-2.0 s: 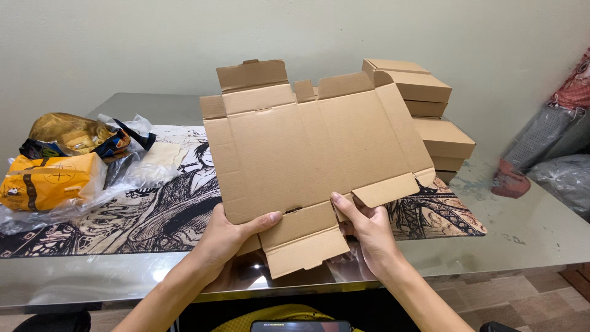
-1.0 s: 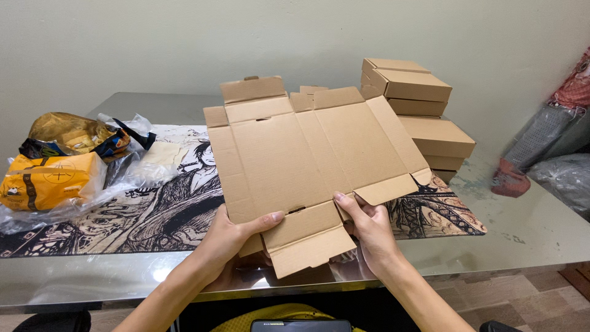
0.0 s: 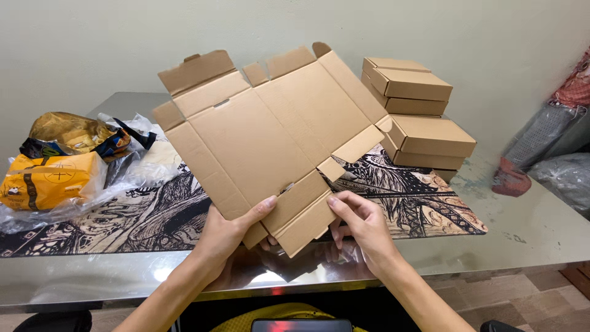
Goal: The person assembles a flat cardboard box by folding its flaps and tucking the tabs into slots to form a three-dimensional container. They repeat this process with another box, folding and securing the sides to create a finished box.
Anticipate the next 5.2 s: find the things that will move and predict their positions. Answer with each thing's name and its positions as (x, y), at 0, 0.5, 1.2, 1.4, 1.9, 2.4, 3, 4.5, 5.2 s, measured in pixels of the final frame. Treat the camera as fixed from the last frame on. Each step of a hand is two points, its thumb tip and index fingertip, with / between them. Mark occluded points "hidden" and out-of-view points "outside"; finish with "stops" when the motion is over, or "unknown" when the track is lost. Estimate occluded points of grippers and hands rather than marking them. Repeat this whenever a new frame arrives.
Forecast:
unfolded brown cardboard box blank: (281, 135) (284, 137) (286, 140) (287, 140) (297, 144) (281, 140) (284, 141) (273, 145) (304, 124)
left hand: (275, 205)/(264, 197) (277, 208)/(267, 196) (277, 207)/(268, 199) (278, 205)/(267, 200) (264, 204)/(268, 204) (283, 222)/(272, 207) (281, 216)/(270, 201) (291, 221)/(287, 247) (265, 195)/(262, 207)
right hand: (331, 205)/(328, 212) (331, 205)/(327, 213) (328, 204)/(327, 213) (327, 205)/(327, 217) (325, 210)/(319, 213) (336, 199)/(333, 205) (329, 207)/(328, 211) (316, 213)/(319, 230) (354, 191)/(351, 198)

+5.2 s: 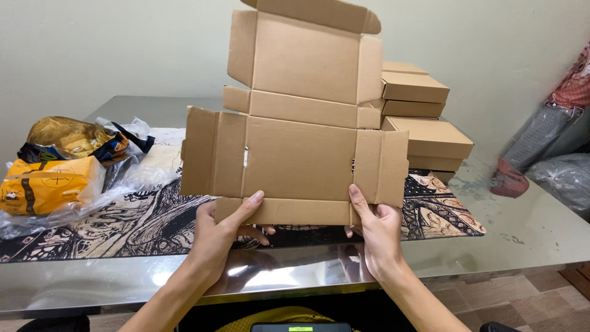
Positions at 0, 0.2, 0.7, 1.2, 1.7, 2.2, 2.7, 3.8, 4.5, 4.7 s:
unfolded brown cardboard box blank: (301, 127) (295, 130) (293, 126) (295, 128) (276, 127) (303, 141) (291, 152) (296, 144) (305, 144) (308, 141)
left hand: (263, 198)/(260, 210) (258, 198)/(255, 206) (258, 193)/(267, 206) (236, 186)/(252, 197) (222, 184)/(237, 194) (243, 191)/(264, 201) (183, 176)/(231, 171) (260, 204)/(267, 197) (258, 206)/(267, 191) (258, 207)/(270, 197)
right hand: (352, 193)/(350, 200) (346, 193)/(348, 206) (347, 193)/(348, 214) (347, 193)/(347, 211) (367, 186)/(343, 193) (354, 192)/(343, 195) (365, 193)/(363, 199) (367, 185)/(352, 194) (370, 188)/(356, 185) (367, 186)/(359, 184)

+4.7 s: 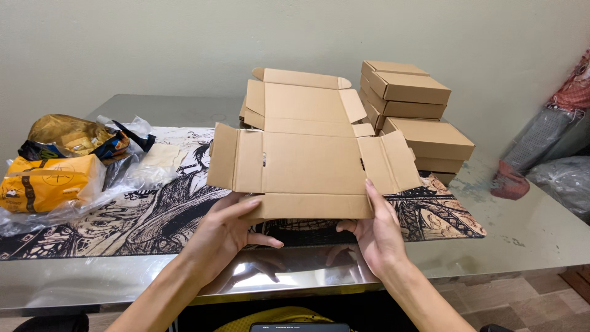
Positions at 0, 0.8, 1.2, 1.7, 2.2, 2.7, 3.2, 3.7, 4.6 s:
unfolded brown cardboard box blank: (309, 141) (297, 144) (296, 152) (294, 147) (292, 149) (297, 147) (292, 146) (292, 147) (303, 143)
left hand: (258, 207)/(270, 197) (268, 205)/(281, 210) (270, 208)/(276, 200) (268, 212)/(266, 196) (269, 214)/(272, 199) (273, 208)/(282, 222) (269, 208)/(276, 221) (262, 203)/(265, 207) (196, 178)/(236, 165)
right hand: (367, 187)/(359, 185) (356, 192)/(347, 197) (372, 187)/(359, 185) (409, 185)/(352, 179) (364, 192)/(363, 190) (362, 195)/(368, 176) (360, 190)/(354, 176) (348, 196)/(346, 180) (351, 194)/(351, 180)

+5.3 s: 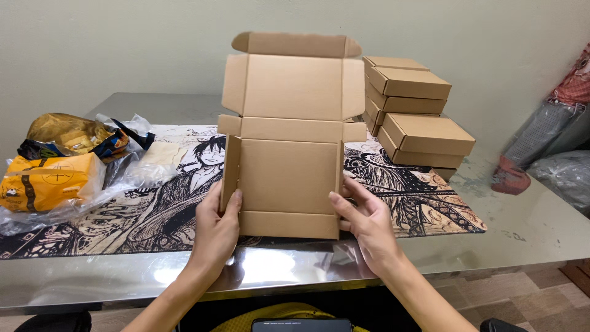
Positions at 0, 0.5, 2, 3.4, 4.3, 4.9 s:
unfolded brown cardboard box blank: (289, 140) (286, 138) (298, 173) (295, 169) (293, 173) (291, 174)
left hand: (242, 194)/(244, 173) (226, 179)/(239, 174) (251, 202)/(252, 187) (250, 191)/(249, 190) (257, 195)/(247, 189) (253, 196)/(245, 190)
right hand: (328, 199)/(335, 178) (325, 205)/(333, 176) (350, 192)/(350, 174) (345, 202)/(348, 183) (376, 190)/(370, 177) (353, 195)/(365, 172)

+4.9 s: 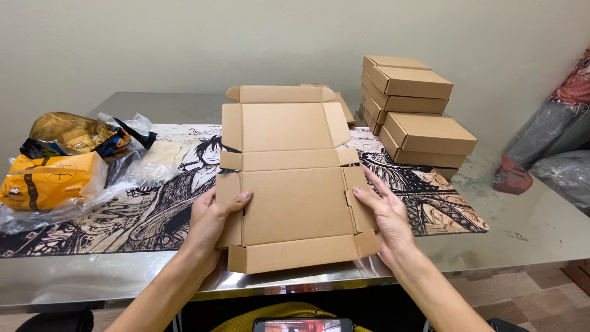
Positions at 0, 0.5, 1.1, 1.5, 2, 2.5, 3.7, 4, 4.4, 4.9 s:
unfolded brown cardboard box blank: (292, 173) (301, 181) (299, 183) (300, 177) (301, 179) (301, 179) (295, 201) (299, 205) (303, 216) (303, 220)
left hand: (254, 195)/(246, 189) (263, 200)/(255, 193) (259, 202)/(256, 191) (257, 201)/(256, 189) (258, 201)/(256, 189) (256, 205)/(250, 172) (255, 189)/(253, 187) (255, 191)/(256, 192) (250, 191)/(250, 192) (242, 188)/(251, 199)
right hand: (354, 194)/(366, 172) (358, 194)/(369, 167) (355, 199)/(347, 168) (352, 194)/(352, 162) (358, 191)/(366, 162) (358, 191)/(370, 161) (338, 197)/(343, 173) (359, 185)/(359, 175) (371, 178)/(366, 177) (375, 178)/(367, 177)

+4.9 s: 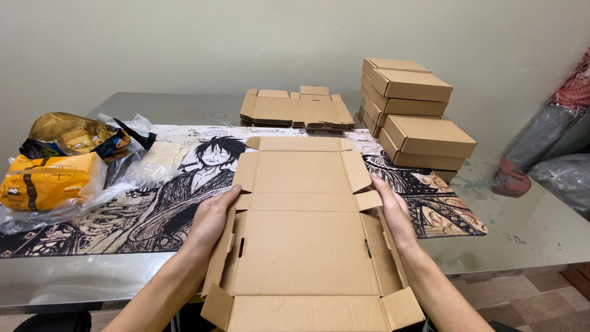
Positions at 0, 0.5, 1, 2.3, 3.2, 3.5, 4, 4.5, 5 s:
unfolded brown cardboard box blank: (302, 221) (302, 222) (301, 225) (302, 222) (303, 224) (303, 224) (301, 233) (306, 239) (303, 244)
left hand: (242, 190)/(250, 201) (240, 195)/(245, 197) (245, 193)/(245, 189) (242, 198)/(237, 183) (249, 206)/(251, 176) (251, 193)/(257, 173) (246, 199)/(247, 195) (241, 197)/(245, 193) (242, 204)/(252, 198)
right hand: (374, 180)/(366, 179) (371, 177)/(350, 166) (374, 179)/(351, 170) (365, 196)/(360, 179) (365, 198)/(360, 181) (364, 197)/(359, 181) (359, 193)/(355, 180) (379, 185)/(369, 182) (369, 198)/(365, 179)

